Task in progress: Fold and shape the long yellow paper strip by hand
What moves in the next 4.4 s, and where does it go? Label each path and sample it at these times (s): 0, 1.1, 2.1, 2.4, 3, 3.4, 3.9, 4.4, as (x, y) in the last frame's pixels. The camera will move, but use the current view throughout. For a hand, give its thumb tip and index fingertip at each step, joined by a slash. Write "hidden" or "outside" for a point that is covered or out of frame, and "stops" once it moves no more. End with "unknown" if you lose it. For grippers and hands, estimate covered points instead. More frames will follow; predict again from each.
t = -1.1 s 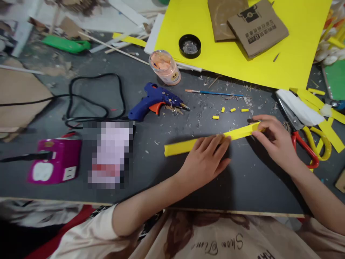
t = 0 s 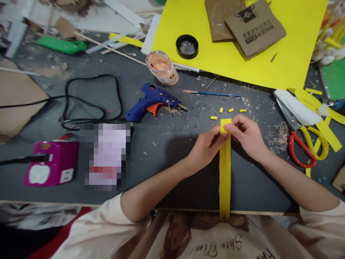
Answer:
long yellow paper strip: (225, 168) (223, 171) (223, 171) (222, 169) (219, 168) (220, 163) (221, 161) (222, 158)
left hand: (229, 133)/(230, 139) (227, 138)/(224, 143) (226, 137)/(225, 141) (226, 132)/(229, 137) (229, 131)/(231, 136) (227, 126)/(224, 133) (228, 128)/(225, 134) (230, 128)/(225, 133)
right hand: (222, 126)/(231, 132) (225, 125)/(231, 130) (226, 126)/(229, 129) (227, 126)/(229, 131) (232, 118)/(233, 123) (226, 126)/(228, 128) (228, 124)/(231, 130) (227, 125)/(232, 134)

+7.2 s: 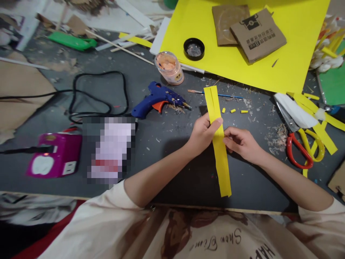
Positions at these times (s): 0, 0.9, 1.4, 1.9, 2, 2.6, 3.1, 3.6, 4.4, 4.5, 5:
long yellow paper strip: (218, 141) (220, 144) (227, 154) (218, 160) (218, 154) (237, 143) (225, 143) (232, 122) (233, 104) (237, 99) (225, 95)
left hand: (222, 118)/(217, 125) (226, 124)/(220, 129) (224, 126)/(220, 136) (225, 126)/(223, 134) (227, 126)/(226, 133) (233, 130)/(231, 135) (226, 122)/(226, 129) (230, 131)/(227, 138) (232, 133)/(231, 136) (227, 126)/(227, 134) (222, 119)/(222, 128)
right hand: (221, 140)/(226, 144) (215, 158)/(223, 157) (226, 138)/(229, 132) (235, 121)/(235, 123) (235, 121)/(236, 124) (236, 119)/(236, 125) (234, 120)/(233, 130) (234, 123)/(235, 129) (233, 124)/(233, 132) (231, 126)/(232, 132) (230, 129)/(229, 134)

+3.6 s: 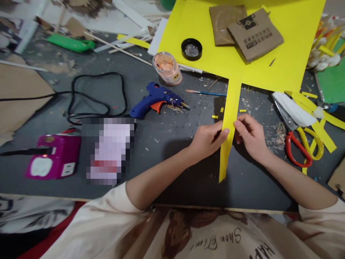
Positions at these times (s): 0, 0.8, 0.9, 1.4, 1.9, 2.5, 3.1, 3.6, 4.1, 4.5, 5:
long yellow paper strip: (230, 121) (231, 103) (235, 98) (223, 95) (239, 83) (233, 87) (236, 90) (224, 76) (236, 84) (238, 83) (230, 68)
left hand: (229, 130)/(226, 137) (231, 132)/(230, 135) (225, 126)/(226, 134) (220, 118)/(221, 128) (230, 129)/(226, 133) (230, 127)/(231, 131) (229, 123)/(229, 131) (221, 116)/(221, 121) (229, 121)/(231, 126) (231, 123)/(229, 130) (230, 122)/(227, 126)
right hand: (233, 122)/(233, 129) (231, 123)/(232, 131) (230, 125)/(231, 131) (228, 128)/(227, 133) (232, 123)/(233, 129) (234, 123)/(233, 128) (231, 127)/(230, 132) (230, 127)/(229, 129) (232, 126)/(231, 128) stops

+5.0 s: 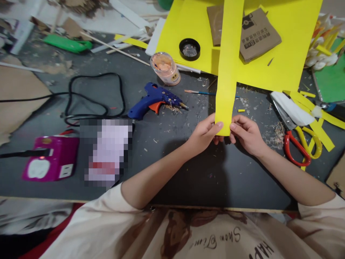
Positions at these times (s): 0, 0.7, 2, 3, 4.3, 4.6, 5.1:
long yellow paper strip: (228, 68) (225, 66) (221, 96) (228, 106) (226, 120) (224, 125) (225, 128)
left hand: (228, 122)/(225, 126) (224, 118)/(223, 126) (224, 123)/(226, 122) (231, 133)/(234, 138) (224, 125)/(230, 127) (227, 126)/(230, 128) (230, 131)/(235, 133)
right hand: (229, 125)/(230, 128) (229, 129)/(227, 130) (224, 139)/(225, 136) (235, 121)/(234, 123) (227, 135)/(228, 136) (229, 129)/(227, 129) (232, 125)/(231, 125)

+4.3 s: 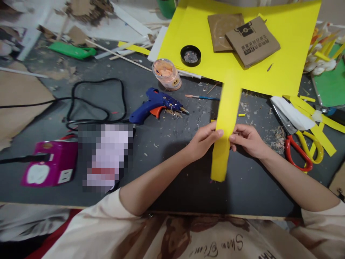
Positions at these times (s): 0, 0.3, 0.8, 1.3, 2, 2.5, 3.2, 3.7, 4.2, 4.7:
long yellow paper strip: (226, 125) (224, 129) (225, 133) (222, 143) (221, 148) (223, 156) (224, 165) (219, 172) (221, 175) (216, 179)
left hand: (225, 130)/(230, 131) (228, 132)/(230, 133) (231, 136)/(236, 138) (227, 129)/(233, 130) (228, 128)/(227, 129) (231, 133)/(236, 134) (232, 138)/(234, 135) (228, 133)/(226, 130) (233, 137)/(228, 137) (232, 130)/(223, 136)
right hand: (227, 140)/(228, 141) (230, 134)/(228, 134) (232, 130)/(231, 130) (228, 137)/(229, 134) (231, 134)/(230, 132) (228, 138)/(231, 133) (230, 136)/(230, 133) (230, 137)/(229, 136) (229, 136)/(231, 136) (229, 133)/(230, 135)

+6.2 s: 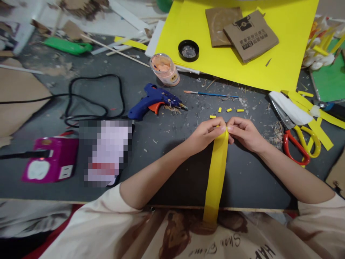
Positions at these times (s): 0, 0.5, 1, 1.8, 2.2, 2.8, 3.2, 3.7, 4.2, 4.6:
long yellow paper strip: (217, 176) (221, 164) (219, 155) (219, 142) (222, 141) (225, 123) (225, 123) (225, 126) (221, 119) (224, 107)
left hand: (232, 126)/(222, 135) (232, 131)/(228, 117) (227, 125)/(219, 100) (227, 122)/(220, 125) (230, 126)/(226, 126) (228, 124)/(221, 128) (228, 125)/(221, 128) (230, 129)/(219, 134) (225, 121)/(220, 124) (227, 123)/(226, 122)
right hand: (226, 128)/(228, 133) (234, 116)/(235, 121) (228, 126)/(228, 126) (227, 126)/(227, 129) (229, 123)/(229, 126) (229, 125)/(229, 128) (229, 124)/(230, 127) (226, 124)/(224, 127) (228, 125)/(228, 129) (228, 127)/(229, 129)

